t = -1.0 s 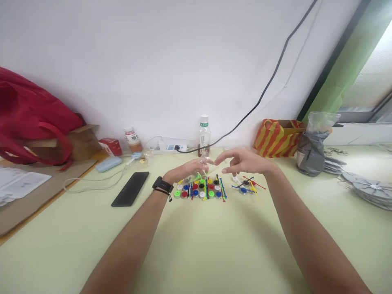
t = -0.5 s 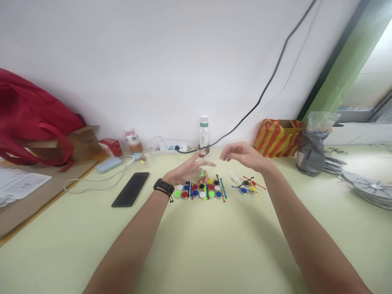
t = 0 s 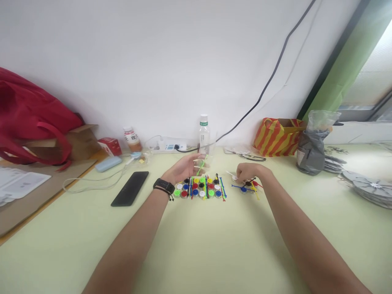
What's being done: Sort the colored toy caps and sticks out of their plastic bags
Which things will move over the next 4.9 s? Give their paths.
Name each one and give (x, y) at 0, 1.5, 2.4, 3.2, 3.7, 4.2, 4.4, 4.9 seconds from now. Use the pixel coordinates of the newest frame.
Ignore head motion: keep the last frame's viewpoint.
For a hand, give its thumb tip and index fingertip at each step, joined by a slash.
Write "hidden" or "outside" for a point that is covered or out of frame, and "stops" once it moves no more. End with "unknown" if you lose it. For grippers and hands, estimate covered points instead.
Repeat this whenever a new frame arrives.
small clear plastic bag: (202, 166) (207, 166) (216, 166) (217, 169) (213, 169) (212, 170) (212, 171) (214, 172)
white toy cap on a stick: (233, 176) (230, 150) (227, 152) (221, 161) (216, 171) (215, 171) (215, 174) (218, 176)
red toy cap on a stick: (255, 184) (255, 184) (255, 184) (255, 184) (255, 184) (252, 170) (250, 152) (236, 137)
left hand: (203, 155)/(207, 159) (214, 174)/(212, 166) (212, 178)/(216, 163) (220, 181)/(224, 167) (221, 177)/(223, 172) (218, 180)/(218, 170) (219, 183)/(220, 174) (222, 182)/(222, 176)
right hand: (239, 185)/(243, 182) (234, 145)/(236, 143) (235, 149)/(232, 151) (229, 150)/(226, 152) (241, 150)/(241, 152) (252, 166)/(249, 167) (251, 147)/(251, 146) (240, 130)/(238, 127)

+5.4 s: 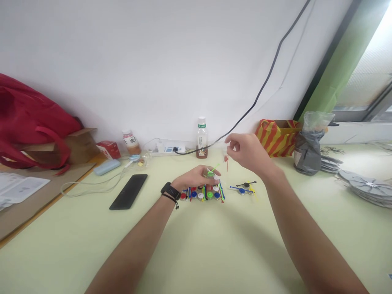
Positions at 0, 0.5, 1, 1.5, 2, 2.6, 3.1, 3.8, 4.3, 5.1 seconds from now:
red toy cap on a stick: (227, 158) (217, 169) (219, 170) (220, 173) (217, 175) (218, 178) (219, 178) (221, 177) (221, 178) (218, 169)
black toy cap on a stick: (247, 185) (247, 185) (247, 185) (245, 178) (236, 138) (228, 155) (230, 150) (231, 158) (230, 157) (220, 162)
left hand: (221, 183)/(221, 177) (221, 176)/(221, 171) (223, 179)/(224, 176) (222, 179)/(225, 170) (221, 179)/(223, 174) (222, 184)/(225, 176) (223, 186)/(226, 178) (224, 185)/(226, 181) (223, 184)/(226, 180) (218, 168)/(222, 163)
right hand: (231, 148)/(225, 147) (241, 140)/(239, 143) (252, 182)/(245, 179) (243, 175)/(238, 172) (245, 129)/(246, 128) (234, 147)/(230, 147) (239, 143)/(237, 142) (226, 145)/(238, 153) (232, 148)/(242, 155) (238, 142)/(243, 149)

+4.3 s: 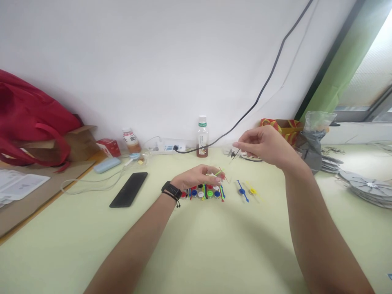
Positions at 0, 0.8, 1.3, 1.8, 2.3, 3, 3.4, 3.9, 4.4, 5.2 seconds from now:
small clear plastic bag: (219, 174) (215, 165) (215, 165) (211, 164) (211, 164) (211, 165) (212, 163) (212, 160) (214, 206) (209, 189)
red toy cap on a stick: (222, 176) (220, 168) (217, 167) (212, 165) (212, 165) hidden hidden hidden hidden hidden
black toy cap on a stick: (233, 155) (222, 160) (223, 162) (217, 160) (217, 159) (217, 159) (219, 159) (220, 153) (223, 204) hidden
yellow toy cap on a stick: (253, 192) (253, 192) (253, 192) (251, 186) (244, 108) (212, 93) (204, 110) (206, 130) (211, 190) (207, 185)
blue toy cap on a stick: (242, 191) (242, 191) (242, 191) (242, 191) (242, 191) (242, 191) (242, 191) (242, 191) (242, 190) (218, 167)
left hand: (223, 183)/(226, 179) (219, 167)/(223, 162) (225, 173)/(223, 165) (219, 171)/(217, 165) (218, 170)/(217, 166) (218, 169)/(217, 169) (219, 169)/(217, 170) (219, 163)/(218, 164) (218, 217)/(218, 207) (214, 201)/(214, 195)
right hand: (233, 146)/(243, 153) (240, 141)/(244, 148) (247, 186)/(246, 181) (250, 190)/(246, 187) (266, 122)/(268, 120) (236, 127)/(240, 130) (219, 141)/(222, 147) (227, 129)/(227, 137) (243, 195)/(240, 192) (227, 160)/(224, 161)

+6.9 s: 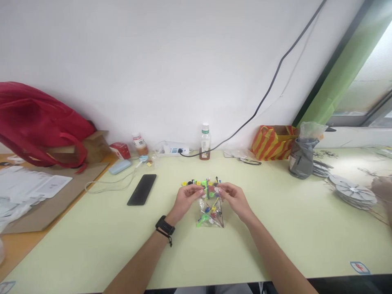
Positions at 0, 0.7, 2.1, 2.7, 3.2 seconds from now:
small clear plastic bag: (210, 212) (209, 208) (210, 204) (209, 202) (209, 207)
black toy cap on a stick: (221, 213) (219, 210) (220, 206) (219, 205) (219, 210)
blue toy cap on a stick: (213, 210) (212, 207) (212, 203) (211, 201) (211, 206)
left hand: (205, 191)/(204, 189) (203, 192)/(201, 183) (203, 193)/(203, 191) (204, 193)/(203, 191) (208, 198)/(209, 195)

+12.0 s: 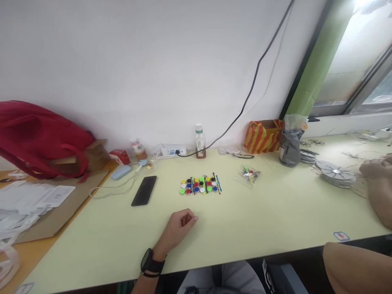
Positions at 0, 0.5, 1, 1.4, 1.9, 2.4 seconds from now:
blue toy cap: (215, 189) (215, 189) (215, 189) (214, 191) (213, 195) (212, 199)
left hand: (197, 218)/(194, 225) (198, 219)/(194, 225) (202, 220)/(201, 222) (214, 201)/(216, 189) (213, 201)/(216, 191) (213, 201)/(214, 199)

